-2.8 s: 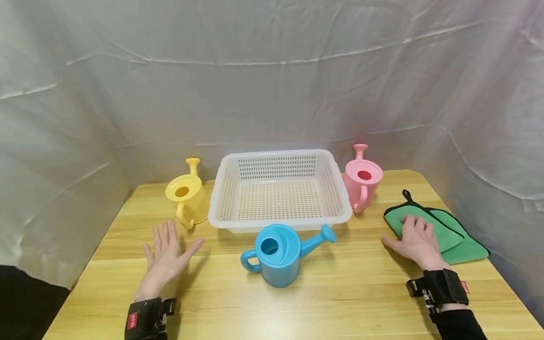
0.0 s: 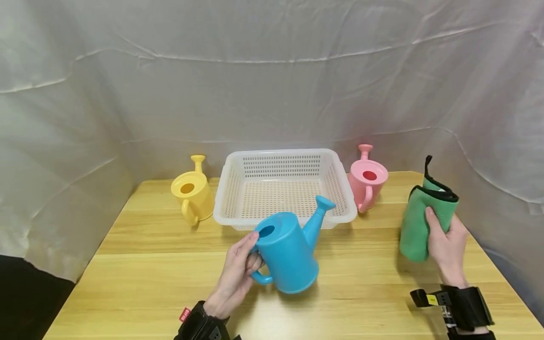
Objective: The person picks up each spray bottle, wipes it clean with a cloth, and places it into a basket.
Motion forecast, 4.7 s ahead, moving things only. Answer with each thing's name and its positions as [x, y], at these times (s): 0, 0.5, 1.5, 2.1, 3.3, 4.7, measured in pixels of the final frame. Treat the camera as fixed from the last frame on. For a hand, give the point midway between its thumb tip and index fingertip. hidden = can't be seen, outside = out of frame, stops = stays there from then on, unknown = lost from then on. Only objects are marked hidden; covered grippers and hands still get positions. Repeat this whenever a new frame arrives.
blue watering can: [288, 253] [289, 233] [296, 230] [292, 266] [278, 218] [276, 219]
green cloth with black trim: [423, 219] [401, 209] [334, 203] [316, 214] stops
left hand: [260, 240] [250, 225] [268, 221] [275, 220] [263, 226] [262, 226]
right hand: [428, 210] [411, 204] [320, 214] [308, 238] [300, 234] [301, 234]

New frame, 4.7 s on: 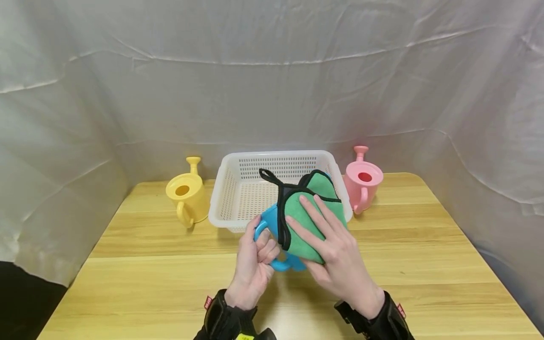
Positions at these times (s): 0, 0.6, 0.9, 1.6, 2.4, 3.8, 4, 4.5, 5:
green cloth with black trim: [312, 213] [306, 225] [308, 219] [306, 221] [307, 217] [313, 212] [306, 218] [307, 216] [312, 215]
left hand: [258, 228] [248, 224] [259, 225] [250, 225] [254, 224] [261, 225] [257, 223] [253, 225] [259, 226]
right hand: [297, 235] [301, 252] [299, 242] [298, 247] [300, 238] [300, 224] [295, 239] [297, 231] [300, 230]

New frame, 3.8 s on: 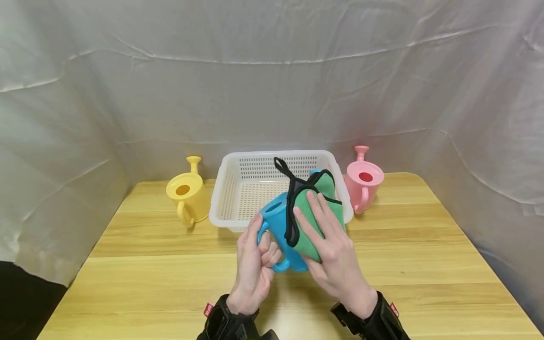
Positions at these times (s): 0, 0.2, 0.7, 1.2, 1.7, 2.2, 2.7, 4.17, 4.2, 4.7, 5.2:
blue watering can: [280, 225] [265, 215] [272, 219] [277, 223] [263, 214] [257, 214] [262, 214] [266, 216] [265, 216] [266, 221] [268, 223]
green cloth with black trim: [314, 212] [307, 218] [308, 216] [313, 216] [306, 223] [301, 225] [304, 225] [306, 220] [305, 220] [309, 222] [311, 223]
left hand: [262, 225] [258, 223] [254, 225] [260, 226] [254, 227] [238, 227] [255, 224] [252, 227] [251, 227] [264, 228] [267, 226]
right hand: [301, 224] [297, 239] [298, 231] [301, 230] [297, 244] [294, 249] [292, 244] [302, 240] [301, 243] [296, 241] [299, 248]

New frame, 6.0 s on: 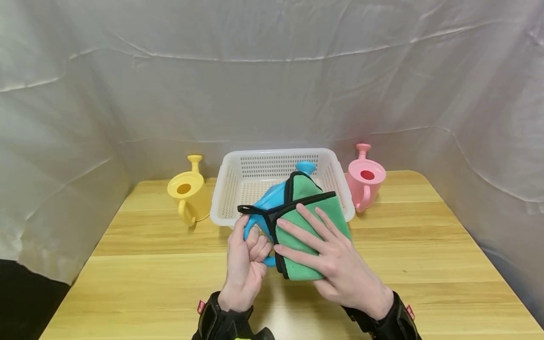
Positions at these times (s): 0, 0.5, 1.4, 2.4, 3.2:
blue watering can: [270, 200] [267, 219] [262, 220] [263, 216] [280, 225]
green cloth with black trim: [308, 225] [310, 221] [306, 222] [307, 219] [313, 213]
left hand: [248, 228] [263, 227] [243, 226] [254, 224] [261, 209]
right hand: [300, 255] [303, 247] [299, 249] [301, 246] [310, 226]

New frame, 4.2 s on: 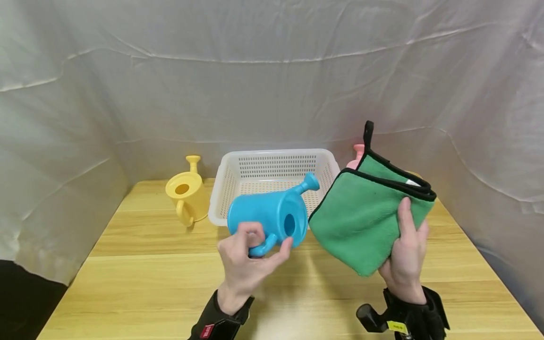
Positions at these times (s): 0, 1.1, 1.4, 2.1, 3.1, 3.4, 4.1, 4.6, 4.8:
blue watering can: [267, 216] [279, 234] [269, 233] [270, 233] [270, 234] [278, 221] [280, 222] [286, 222] [295, 230]
green cloth with black trim: [369, 212] [323, 220] [313, 222] [316, 226] [319, 227] [335, 218] [327, 222] [335, 217] [338, 215]
left hand: [277, 237] [290, 275] [288, 274] [286, 275] [289, 276] [299, 262] [293, 260] [289, 260] [292, 263]
right hand: [401, 194] [309, 224] [307, 242] [307, 244] [295, 245] [307, 241] [318, 236] [323, 229] [322, 224]

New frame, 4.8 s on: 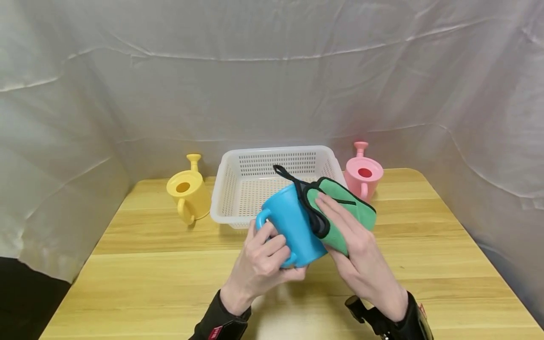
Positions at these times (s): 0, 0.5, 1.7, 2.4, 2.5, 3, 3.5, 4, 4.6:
blue watering can: [294, 227] [274, 217] [272, 216] [273, 216] [277, 219] [283, 229] [269, 213] [275, 224] [274, 222]
green cloth with black trim: [337, 212] [320, 226] [319, 225] [320, 226] [322, 223] [321, 217] [316, 224] [316, 221] [315, 220]
left hand: [292, 260] [301, 256] [291, 259] [299, 256] [295, 260] [283, 258] [298, 256] [282, 253] [281, 252]
right hand: [321, 221] [313, 246] [309, 246] [303, 245] [306, 238] [307, 229] [300, 246] [303, 241] [302, 237]

